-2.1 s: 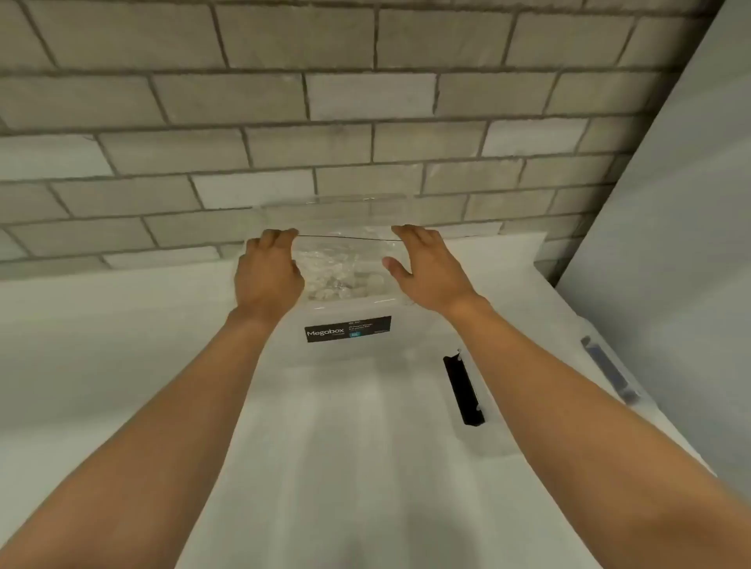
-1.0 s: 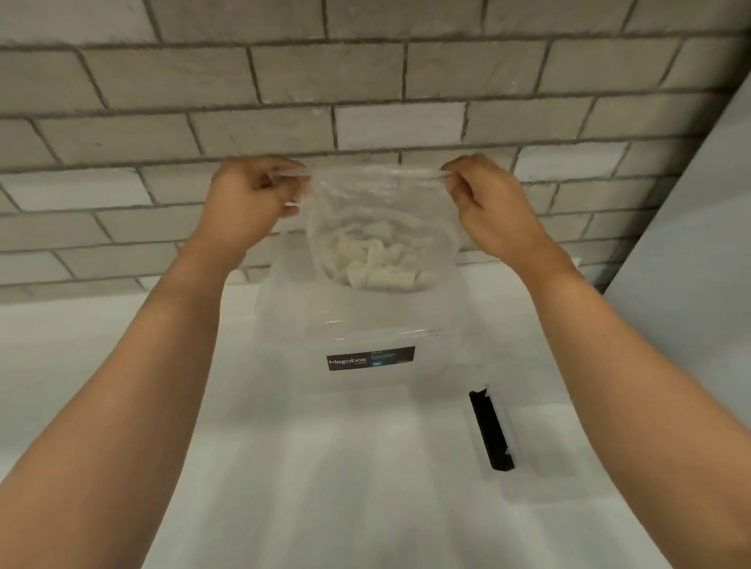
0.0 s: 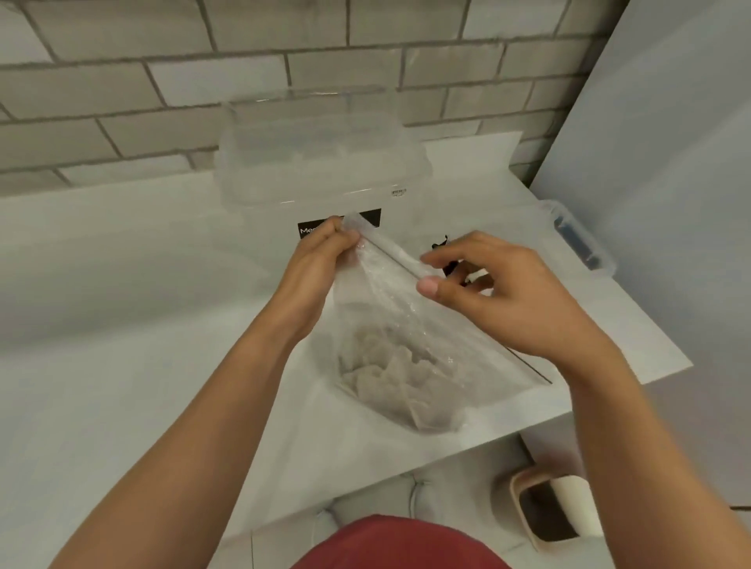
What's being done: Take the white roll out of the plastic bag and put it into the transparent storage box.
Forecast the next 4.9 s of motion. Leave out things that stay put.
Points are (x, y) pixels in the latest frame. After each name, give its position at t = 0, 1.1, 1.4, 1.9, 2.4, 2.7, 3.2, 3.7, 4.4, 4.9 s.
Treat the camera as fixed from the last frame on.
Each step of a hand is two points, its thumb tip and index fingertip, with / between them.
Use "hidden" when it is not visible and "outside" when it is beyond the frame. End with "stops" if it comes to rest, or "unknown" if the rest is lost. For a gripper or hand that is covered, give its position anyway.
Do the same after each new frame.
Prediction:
clear zip plastic bag of white packets: (408, 352) (416, 340) (422, 335) (420, 335) (412, 329) (414, 330) (418, 330) (419, 330) (419, 329) (417, 336)
left hand: (355, 237)/(352, 247) (408, 240)/(413, 243) (415, 222)/(414, 234) (417, 212)/(424, 230) (411, 218)/(416, 234) (408, 216)/(399, 229) (418, 232)/(403, 251) (395, 247)/(404, 246) (406, 260)/(403, 238) (433, 280)/(406, 244)
right hand: (424, 281)/(422, 262) (412, 238)/(412, 243) (426, 230)/(424, 245) (431, 220)/(428, 239) (430, 218)/(428, 236) (420, 219)/(425, 232) (423, 216)/(416, 235) (450, 245)/(455, 263) (461, 263)/(461, 275) (428, 270)/(437, 280)

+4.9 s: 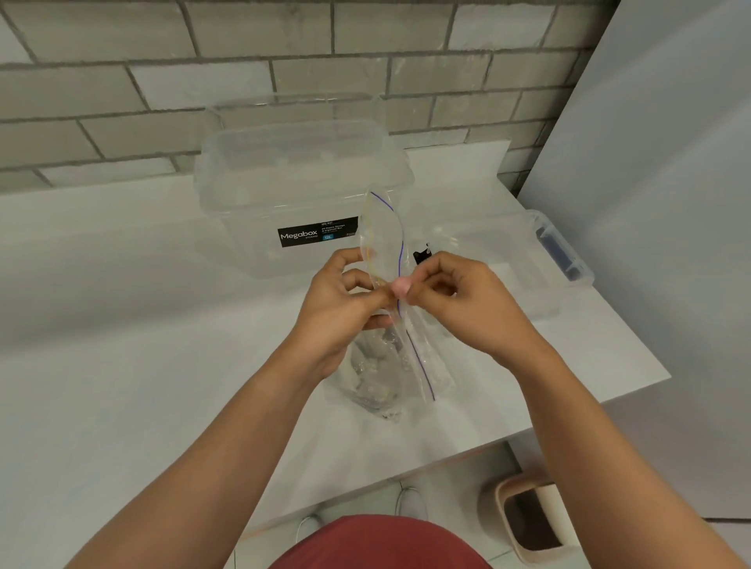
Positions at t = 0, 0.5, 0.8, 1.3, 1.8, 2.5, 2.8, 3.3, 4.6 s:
clear zip plastic bag of white packets: (387, 346) (374, 344) (362, 355) (387, 329) (398, 289) (374, 251) (359, 276) (351, 317) (353, 327)
left hand: (404, 289)/(380, 252) (393, 280)/(360, 240) (384, 316)/(353, 244) (365, 318)/(392, 260) (407, 355)/(409, 351) (314, 195)/(318, 163) (315, 261)/(320, 249) (336, 311)/(293, 287) (325, 351)/(330, 279)
right hand: (397, 280)/(408, 289) (413, 269)/(413, 282) (388, 325)/(407, 337) (445, 282)/(439, 290) (448, 258)/(436, 263) (442, 172)/(423, 171) (424, 228)/(400, 228) (377, 307)/(382, 291) (394, 283)/(393, 268)

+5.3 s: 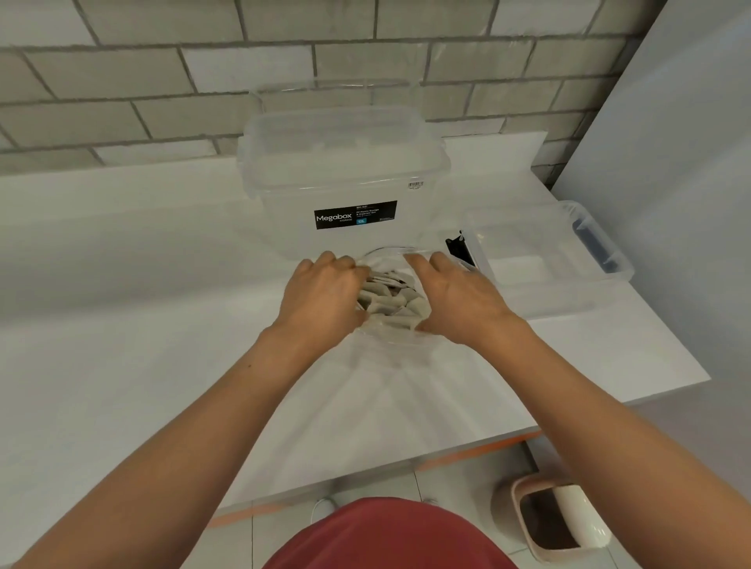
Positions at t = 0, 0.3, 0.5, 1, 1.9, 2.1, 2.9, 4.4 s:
clear zip plastic bag of white packets: (392, 300) (399, 295) (403, 301) (404, 310) (410, 316) stops
small white packet: hidden hidden hidden hidden (421, 282) (427, 256) (410, 260) (475, 256)
left hand: (367, 303)/(363, 277) (384, 282)/(375, 273) (380, 278)/(372, 286) (367, 318)/(387, 258) (393, 281)/(392, 261) (401, 299)/(396, 278) (405, 284)/(407, 266) (525, 283)/(510, 292)
right hand: (417, 326)/(408, 251) (429, 318)/(398, 286) (434, 301)/(414, 288) (425, 333)/(431, 268) (436, 279)/(435, 279) (444, 270)/(451, 265) (425, 271)/(430, 266) (482, 241)/(478, 245)

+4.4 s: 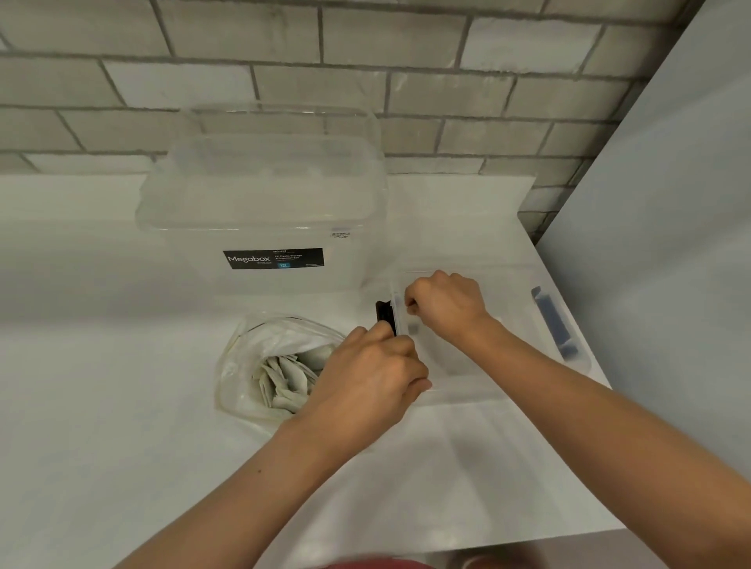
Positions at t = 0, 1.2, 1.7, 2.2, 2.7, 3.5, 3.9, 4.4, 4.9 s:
clear zip plastic bag of white packets: (285, 375) (276, 404) (277, 407) (277, 407) (277, 407) (277, 407) (277, 407) (279, 406) (294, 398)
small white packet: hidden hidden (283, 330) (312, 351) (429, 308) (415, 322) hidden hidden hidden
left hand: (431, 380)/(418, 385) (266, 428)/(277, 372) (284, 367)/(290, 348) (298, 366)/(307, 361) (412, 387)/(414, 363) (420, 383)/(417, 386) (365, 362)/(368, 344) (264, 431)/(277, 388) (264, 394)/(274, 346)
right hand: (422, 303)/(418, 307) (313, 393)/(301, 396) (296, 346)/(302, 341) (327, 346)/(324, 337) (444, 300)/(438, 301) (415, 306)/(420, 303) (414, 296)/(421, 294) (317, 392)/(319, 397) (300, 363)/(294, 361)

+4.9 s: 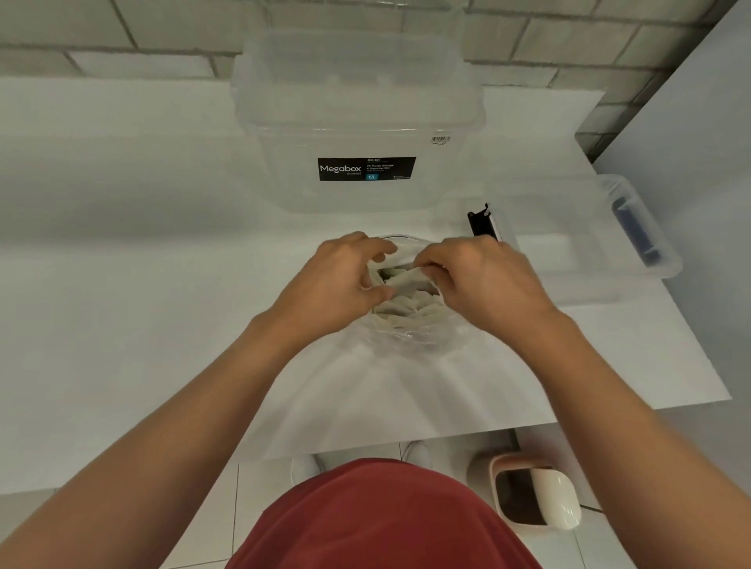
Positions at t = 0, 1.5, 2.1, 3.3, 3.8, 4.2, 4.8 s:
clear zip plastic bag of white packets: (406, 300) (406, 300) (406, 300) (393, 312) (422, 300) stops
small white packet: (406, 278) (500, 243) hidden hidden hidden hidden hidden
small white packet: hidden hidden hidden (393, 295) (412, 272) (525, 200) (510, 252)
left hand: (394, 290)/(395, 247) (532, 282)/(530, 276) (510, 263)/(504, 245) (390, 321)/(382, 276) (407, 291)/(411, 284) (459, 260)/(455, 235) (530, 285)/(531, 277)
right hand: (430, 260)/(416, 261) (508, 237)/(502, 236) (522, 217)/(521, 213) (412, 289)/(405, 289) (428, 264)/(424, 248) (545, 187)/(540, 187) (514, 243)/(508, 241)

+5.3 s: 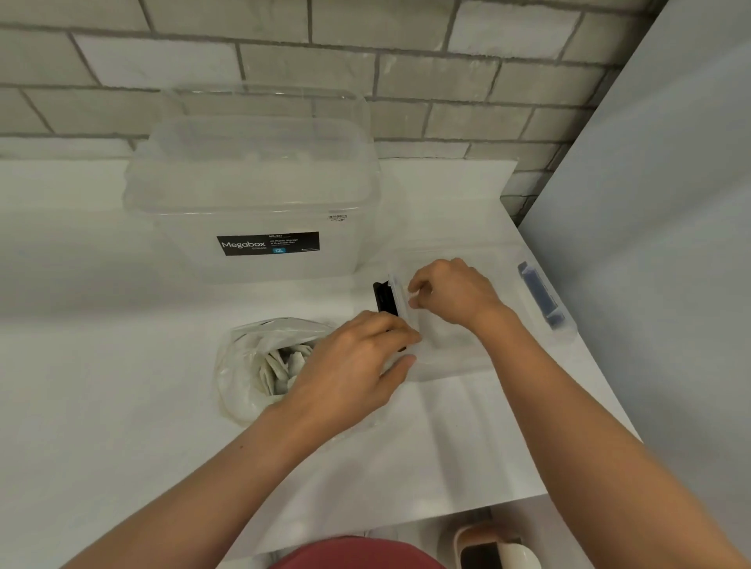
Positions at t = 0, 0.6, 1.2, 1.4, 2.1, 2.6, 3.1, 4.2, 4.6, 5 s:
small white packet: hidden hidden hidden (318, 371) (330, 347) (429, 288) (417, 332) hidden hidden hidden
small white packet: hidden hidden hidden hidden (284, 355) (317, 326) (340, 318) (438, 304) (421, 333) (418, 322)
left hand: (409, 356)/(417, 337) (282, 386)/(282, 383) (302, 373)/(297, 373) (299, 371)/(294, 367) (277, 343)/(285, 342) (309, 310)/(316, 311) (326, 305)/(337, 299) (450, 357)/(414, 284) (449, 355)/(414, 281) (404, 331)/(383, 291)
right hand: (411, 301)/(410, 290) (322, 366)/(311, 380) (335, 365)/(325, 365) (337, 360)/(326, 358) (349, 329)/(345, 327) (445, 278)/(443, 280) (418, 323)/(413, 316) (449, 296)/(444, 296) (427, 336)/(423, 330) (428, 316)/(430, 307)

